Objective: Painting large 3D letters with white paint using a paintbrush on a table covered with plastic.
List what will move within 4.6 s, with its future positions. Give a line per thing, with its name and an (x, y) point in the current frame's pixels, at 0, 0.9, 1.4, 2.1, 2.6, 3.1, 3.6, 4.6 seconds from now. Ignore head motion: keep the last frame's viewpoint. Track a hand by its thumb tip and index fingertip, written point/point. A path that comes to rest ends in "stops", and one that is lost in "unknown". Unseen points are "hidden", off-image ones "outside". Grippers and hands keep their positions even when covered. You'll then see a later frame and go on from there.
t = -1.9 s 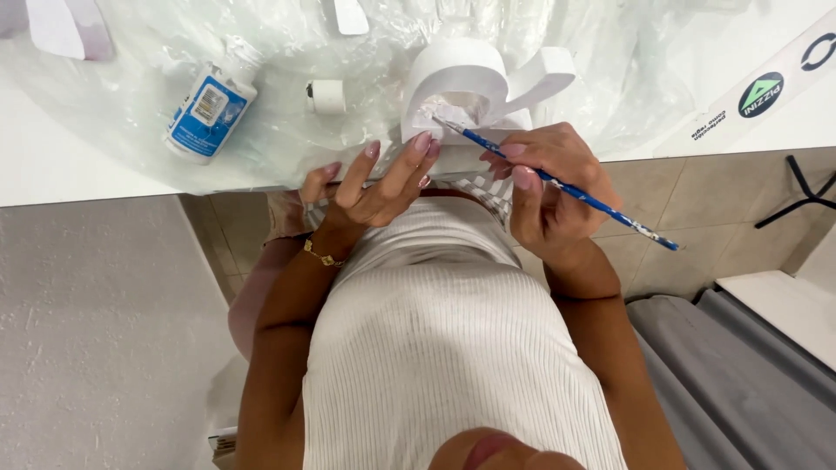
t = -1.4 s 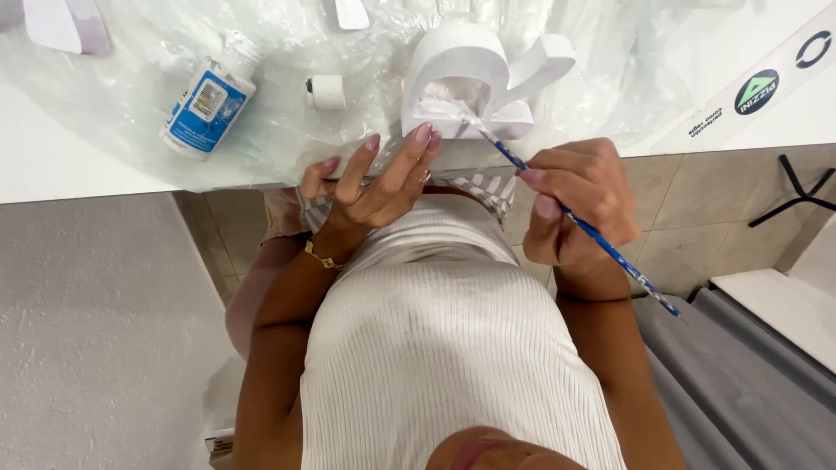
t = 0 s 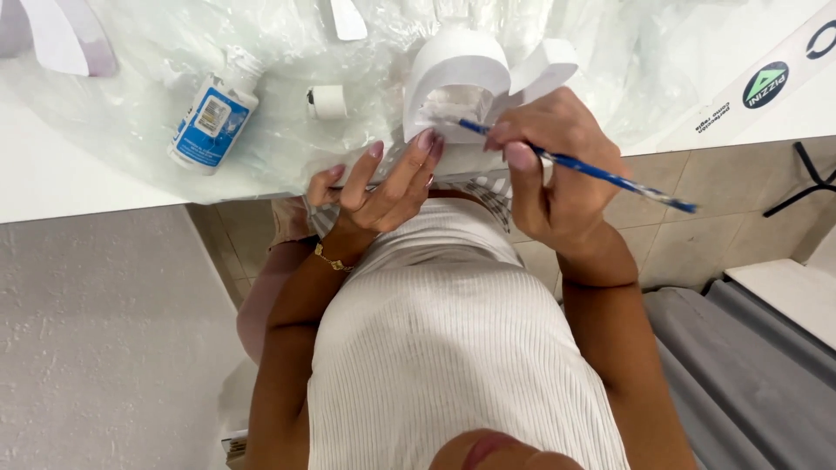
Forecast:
blue paintbrush: (568, 162) (622, 153) (622, 144) (658, 66) (653, 130) (555, 188) (552, 164) (549, 145)
white 3D letter R: (481, 86) (480, 86) (480, 83) (473, 70) (473, 71) (476, 81) (465, 77) (455, 72)
left hand: (440, 143)/(441, 144) (426, 151)/(440, 143) (428, 140)/(438, 142) (417, 139)/(439, 126) (410, 141)/(438, 125) (432, 138)/(437, 146) (407, 170)/(437, 135) (407, 167)/(433, 133)
right hand: (525, 141)/(507, 134) (569, 137)/(542, 133) (590, 132)/(551, 131) (622, 54)/(599, 40) (636, 112)/(619, 106) (534, 164)/(523, 160) (516, 133)/(505, 132) (541, 111)/(509, 115)

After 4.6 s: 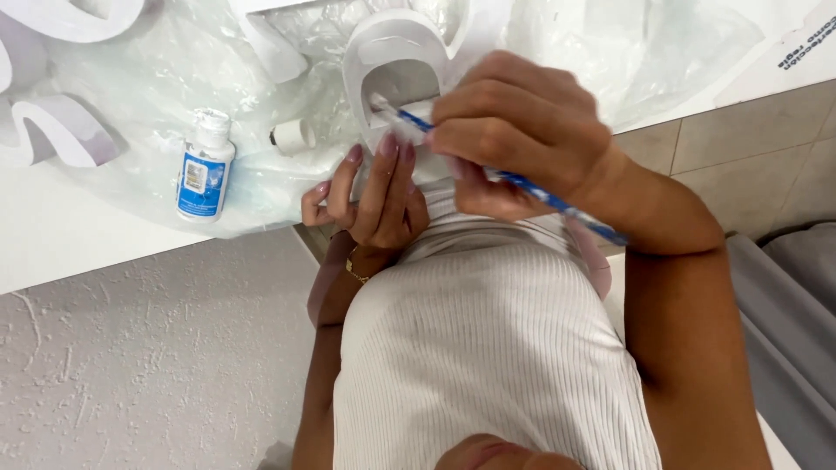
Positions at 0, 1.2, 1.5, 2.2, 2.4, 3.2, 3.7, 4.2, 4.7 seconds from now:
blue paintbrush: (499, 171) (475, 192) (469, 182) (529, 168) (505, 171) (479, 179) (469, 182) (464, 182) (473, 171)
right hand: (482, 132)/(445, 143) (462, 181)/(440, 152) (455, 155)/(433, 145) (482, 151)/(469, 157) (456, 145)/(455, 132) (432, 143)/(435, 149) (417, 139)/(425, 159) (419, 133)/(422, 165) (406, 124)/(417, 140)

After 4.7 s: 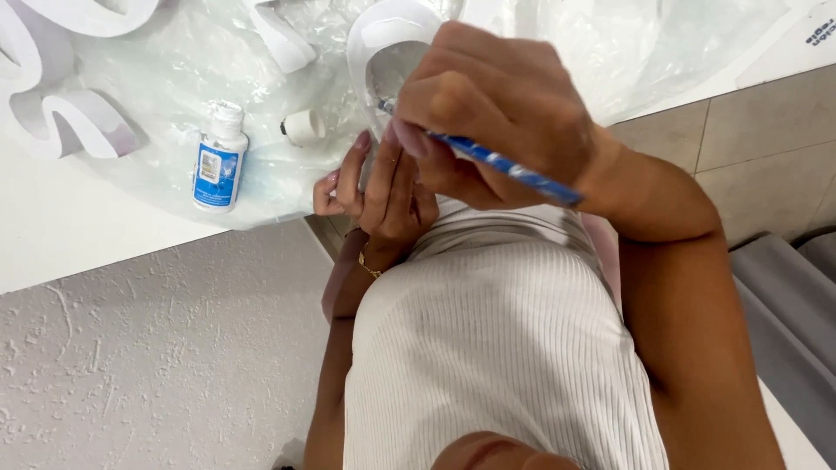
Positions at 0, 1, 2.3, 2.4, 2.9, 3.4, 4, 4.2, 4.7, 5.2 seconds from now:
blue paintbrush: (477, 151) (518, 141) (550, 99) (521, 118) (535, 154) (571, 155) (578, 160) (571, 167) (556, 178) (524, 122)
white 3D letter R: (415, 63) (431, 79) (440, 73) (440, 73) (450, 80) (457, 72) (446, 67) (448, 66) stops
left hand: (400, 171)/(411, 143) (395, 185)/(421, 148) (391, 182)/(422, 147) (392, 183)/(423, 146) (421, 146)/(419, 153) (421, 139)/(421, 141) (414, 136)/(414, 134) (419, 135)/(413, 132) stops
right hand: (408, 105)/(420, 121) (443, 118)/(445, 113) (461, 87)/(459, 88) (451, 95)/(446, 99) (452, 119)/(476, 143) (484, 117)/(496, 131) (485, 101)/(514, 137) (482, 102)/(494, 125) (484, 110)/(497, 128) (467, 98)/(474, 98)

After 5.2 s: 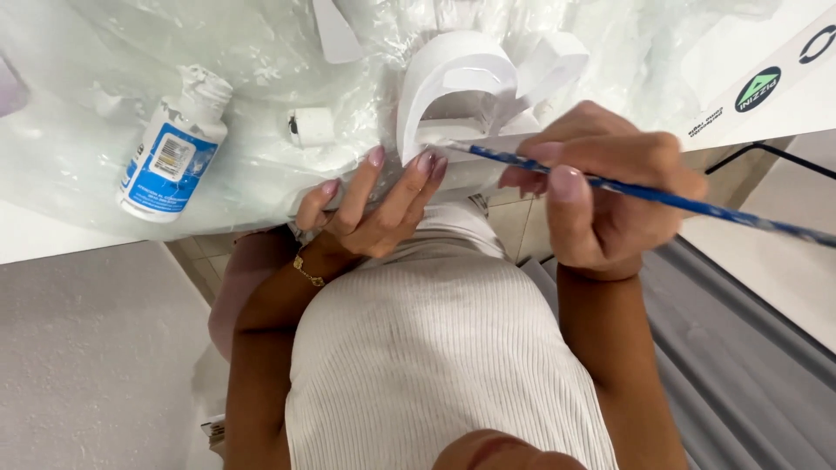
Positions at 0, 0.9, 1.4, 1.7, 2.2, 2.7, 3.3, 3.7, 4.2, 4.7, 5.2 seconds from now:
blue paintbrush: (627, 188) (657, 192) (514, 221) (484, 227) (474, 213) (494, 211) (504, 239) (541, 184) (539, 228) (586, 239) (589, 122)
white 3D letter R: (482, 98) (481, 99) (462, 94) (442, 98) (421, 95) (406, 102) (405, 100) (397, 101) (402, 97) (411, 91) (433, 92)
left hand: (439, 158)/(434, 156) (435, 163)/(438, 160) (430, 171)/(428, 153) (415, 182)/(418, 158) (401, 186)/(403, 154) (392, 188)/(393, 157) (401, 180)/(387, 156) (386, 187)/(386, 155) (398, 179)/(385, 152) (398, 174)/(393, 147) (412, 162)/(408, 149)
right hand: (575, 157)/(566, 155) (629, 160)/(616, 154) (466, 176)/(488, 162) (439, 186)/(471, 174) (431, 179)/(467, 161) (454, 145)/(475, 159) (416, 187)/(479, 175) (438, 113)/(472, 118) (434, 140)/(469, 135) (501, 187)/(540, 183) (546, 104)/(566, 82)

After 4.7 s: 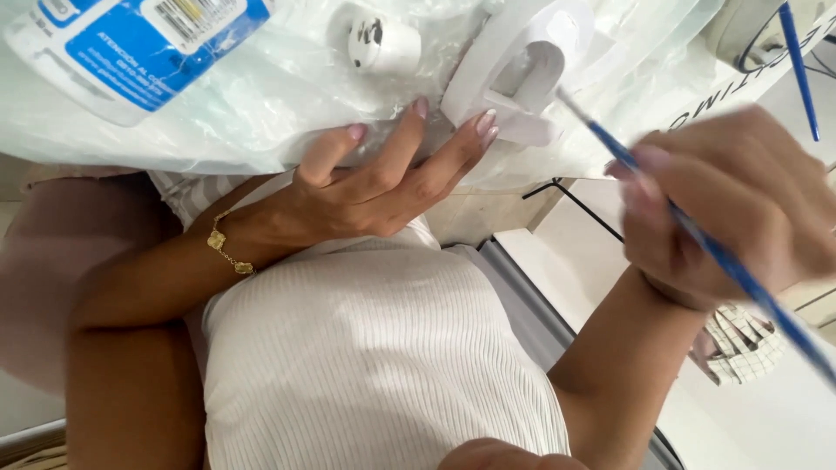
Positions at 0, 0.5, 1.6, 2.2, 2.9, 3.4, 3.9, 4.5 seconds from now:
blue paintbrush: (699, 235) (725, 147) (735, 168) (584, 174) (608, 176) (582, 173) (652, 200) (599, 213)
left hand: (468, 150)/(487, 121) (469, 140)/(490, 128) (474, 129)/(485, 126) (485, 154)/(493, 126) (474, 158)/(490, 130) (471, 160)/(487, 127) (479, 153)/(489, 125) (473, 159)/(486, 135)
right hand: (623, 183)/(638, 186) (706, 124)/(700, 110) (755, 154)/(723, 145) (545, 97)/(568, 112) (541, 103)/(562, 122) (526, 113)/(558, 125) (542, 112)/(569, 117) (541, 159)/(565, 147)

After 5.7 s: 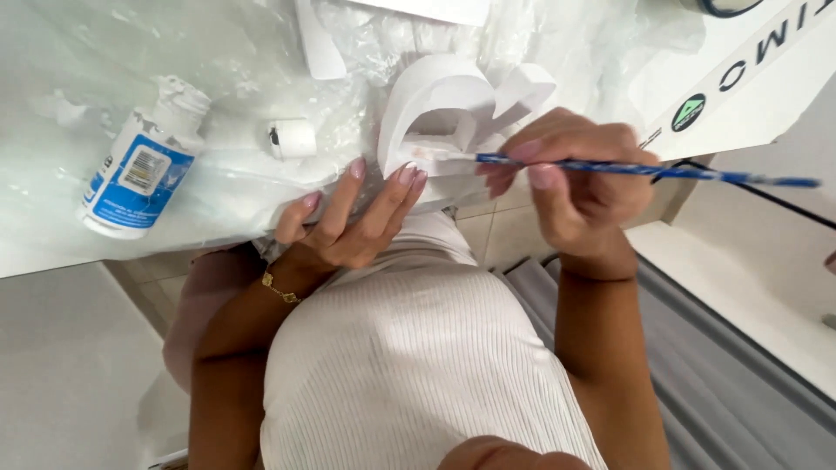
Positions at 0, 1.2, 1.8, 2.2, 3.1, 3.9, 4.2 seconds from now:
blue paintbrush: (614, 168) (622, 153) (625, 139) (702, 159) (572, 281) (466, 361) (478, 351)
white paint bottle with blue label: (144, 166) (144, 166) (144, 166) (144, 166) (184, 203) (219, 214) (209, 212)
left hand: (415, 172)/(414, 169) (415, 161)/(415, 170) (414, 161)/(416, 170) (388, 181)/(413, 172) (227, 213)/(159, 243) (278, 229)/(211, 261) (278, 224)/(201, 261)
right hand: (537, 158)/(516, 148) (478, 156)/(468, 138) (504, 141)/(492, 130) (735, 186)/(675, 142) (561, 291)/(514, 263) (406, 359)/(421, 342) (423, 352)/(436, 340)

